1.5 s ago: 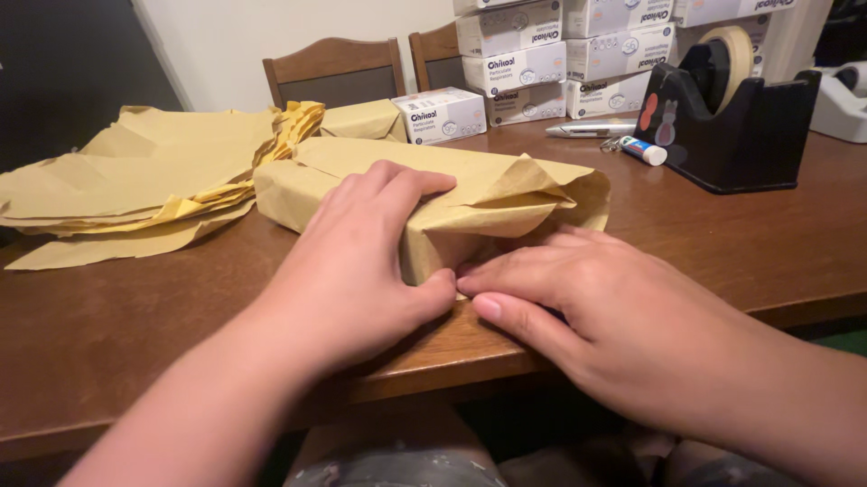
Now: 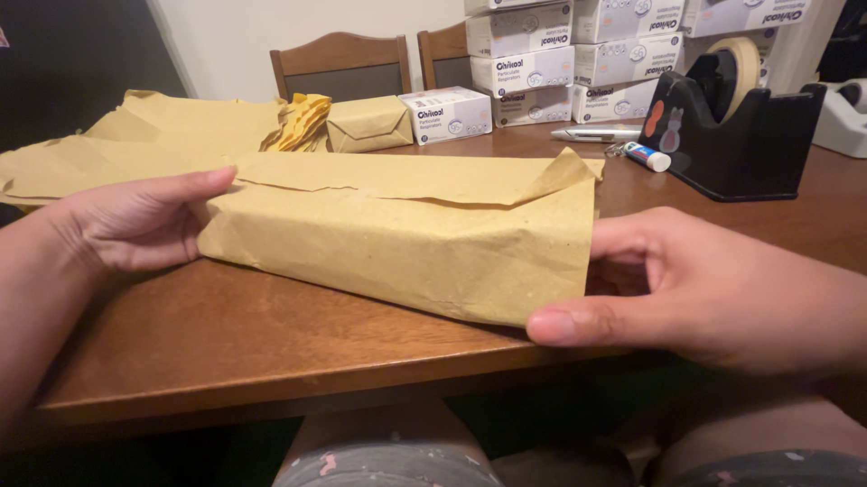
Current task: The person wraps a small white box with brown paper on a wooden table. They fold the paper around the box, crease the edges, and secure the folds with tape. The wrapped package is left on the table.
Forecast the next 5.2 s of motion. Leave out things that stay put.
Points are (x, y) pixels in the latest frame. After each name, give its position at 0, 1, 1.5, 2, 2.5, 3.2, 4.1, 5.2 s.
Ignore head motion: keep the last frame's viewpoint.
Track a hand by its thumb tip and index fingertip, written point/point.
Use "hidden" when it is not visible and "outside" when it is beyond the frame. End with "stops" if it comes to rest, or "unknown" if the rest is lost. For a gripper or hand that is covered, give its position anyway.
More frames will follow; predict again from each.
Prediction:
box wrapped in brown paper: (400, 233) (424, 234) (407, 215) (400, 205) (401, 203) (403, 205) (398, 205) (440, 211)
left hand: (228, 171)/(263, 178) (420, 184)/(388, 83) (490, 269)/(491, 182) (476, 263)/(487, 161) (472, 275)/(493, 160) (476, 286)/(454, 184) (471, 283)/(449, 186) (396, 274)/(455, 193)
right hand: (546, 326)/(509, 294) (548, 287)/(532, 270) (596, 246)/(608, 241) (518, 357)/(494, 303) (518, 338)/(500, 290) (515, 341)/(495, 291) (547, 332)/(518, 299) (518, 234)/(462, 113)

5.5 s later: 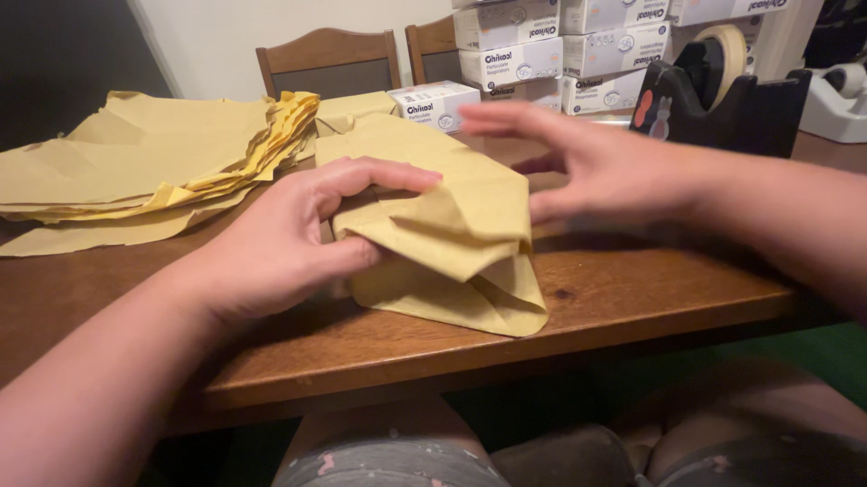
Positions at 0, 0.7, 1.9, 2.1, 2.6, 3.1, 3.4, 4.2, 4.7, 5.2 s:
left hand: (370, 261)/(438, 187) (385, 244)/(430, 185) (403, 212)/(427, 186) (400, 206)/(434, 170) (461, 250)/(439, 132) (430, 241)/(424, 121) (439, 253)/(426, 119) (442, 259)/(433, 109) (440, 259)/(431, 113) (434, 259)/(430, 123)
right hand: (506, 222)/(456, 107) (492, 226)/(448, 177) (503, 231)/(454, 179) (527, 206)/(471, 174) (484, 214)/(470, 167) (500, 255)/(464, 115) (491, 260)/(466, 126) (494, 269)/(532, 147) (508, 267)/(545, 145) (500, 280)/(499, 140)

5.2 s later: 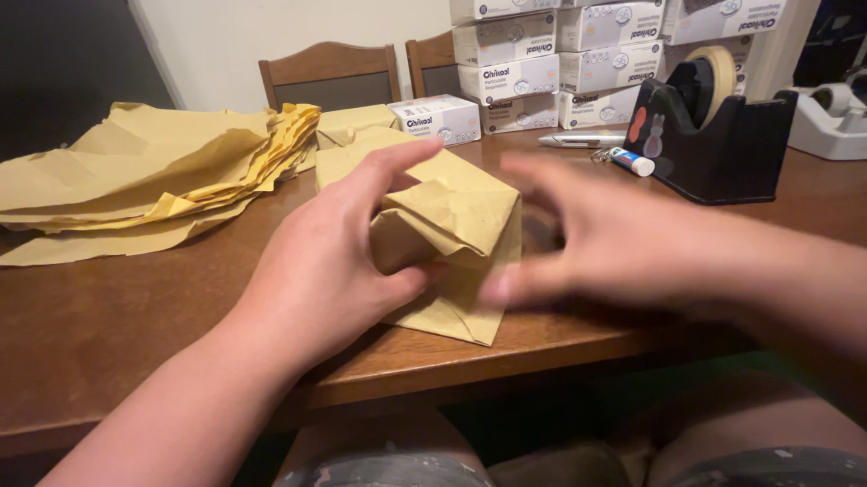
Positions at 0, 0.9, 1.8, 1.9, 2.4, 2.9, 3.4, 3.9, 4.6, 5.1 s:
box wrapped in brown paper: (431, 227) (423, 227) (426, 227) (426, 226) (424, 224) (422, 221) (420, 222) (426, 226) (447, 217) (451, 206)
left hand: (430, 274)/(425, 142) (420, 256)/(448, 205) (405, 270)/(454, 209) (403, 267)/(455, 203) (416, 272)/(470, 191) (381, 265)/(429, 213) (402, 284)/(444, 234) (384, 271)/(407, 196) (463, 152)/(457, 146) (424, 184)/(415, 174)
right hand: (494, 294)/(493, 157) (504, 229)/(470, 211) (521, 221)/(472, 140) (516, 219)/(463, 176) (520, 218)/(471, 184) (521, 227)/(471, 201) (518, 230)/(471, 202) (519, 234)/(471, 207) (508, 145)/(496, 125) (494, 221)/(479, 192)

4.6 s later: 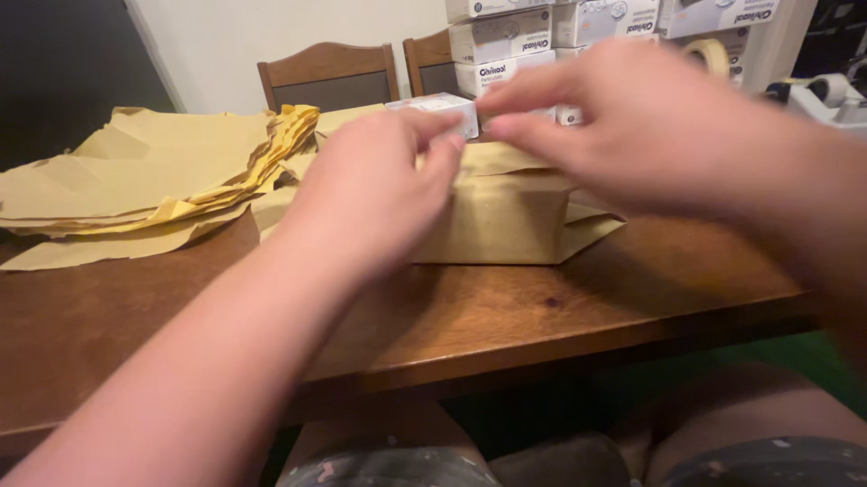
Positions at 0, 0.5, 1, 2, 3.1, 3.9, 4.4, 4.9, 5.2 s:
box wrapped in brown paper: (447, 210) (451, 199) (461, 183) (435, 204) (452, 207) (430, 199) (439, 196) stops
left hand: (461, 143)/(456, 138) (423, 177)/(415, 167) (447, 199)/(403, 209) (336, 182)/(385, 148) (433, 260)/(406, 190) (493, 243)/(430, 166) (475, 227)/(436, 159) (480, 250)/(444, 143) (475, 244)/(439, 150)
right hand: (506, 136)/(495, 115) (494, 212)/(478, 184) (537, 159)/(503, 131) (535, 190)/(503, 173) (615, 107)/(607, 151) (552, 160)/(505, 185) (524, 230)/(506, 191) (522, 237)/(520, 225) (543, 232)/(560, 221)

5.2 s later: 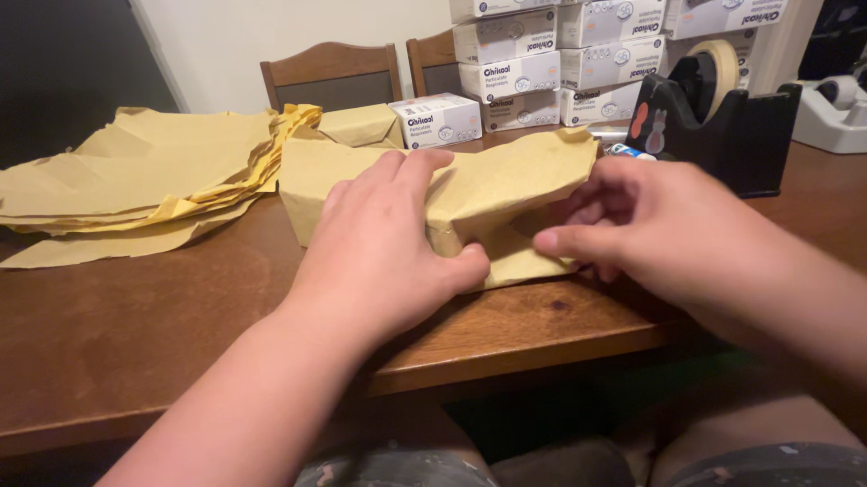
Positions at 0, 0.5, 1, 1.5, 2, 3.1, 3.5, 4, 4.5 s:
box wrapped in brown paper: (440, 203) (444, 201) (443, 199) (441, 199) (442, 199) (460, 210) (448, 206) (434, 204) (436, 202)
left hand: (474, 253)/(438, 159) (471, 249)/(436, 163) (472, 266)/(449, 159) (473, 262)/(446, 167) (472, 260)/(442, 169) (419, 270)/(440, 186) (389, 268)/(435, 177) (377, 247)/(429, 183) (378, 230)/(412, 178)
right hand: (541, 241)/(558, 231) (495, 307)/(509, 294) (503, 296)/(502, 276) (506, 313)/(493, 278) (496, 313)/(501, 284) (646, 161)/(647, 200) (576, 221)/(528, 132) (489, 227)/(457, 164) (476, 229)/(456, 167)

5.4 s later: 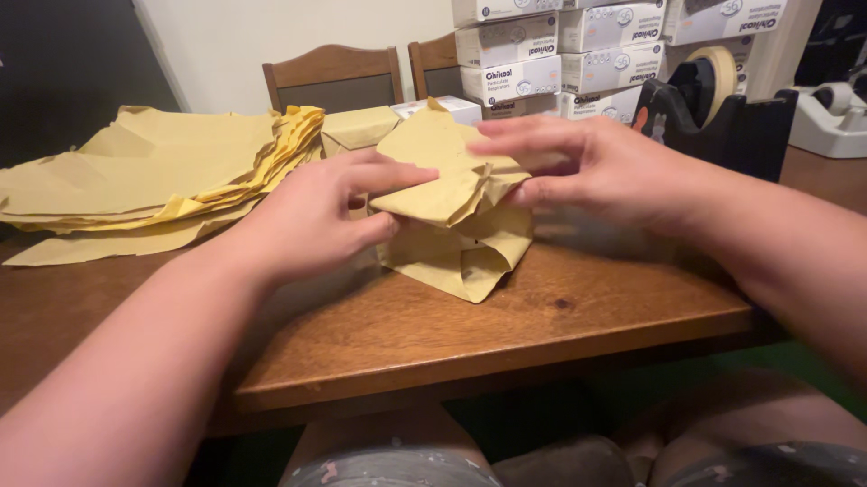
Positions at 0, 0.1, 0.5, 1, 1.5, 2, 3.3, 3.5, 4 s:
left hand: (391, 226)/(434, 175) (390, 223)/(443, 174) (390, 223)/(448, 172) (385, 226)/(445, 174) (408, 247)/(433, 170) (414, 250)/(435, 176) stops
right hand: (515, 202)/(470, 153) (515, 196)/(474, 177) (505, 196)/(461, 176) (509, 219)/(452, 196) (500, 241)/(495, 103) (513, 248)/(517, 112) (487, 269)/(539, 191) (478, 280)/(519, 209) (485, 280)/(537, 207)

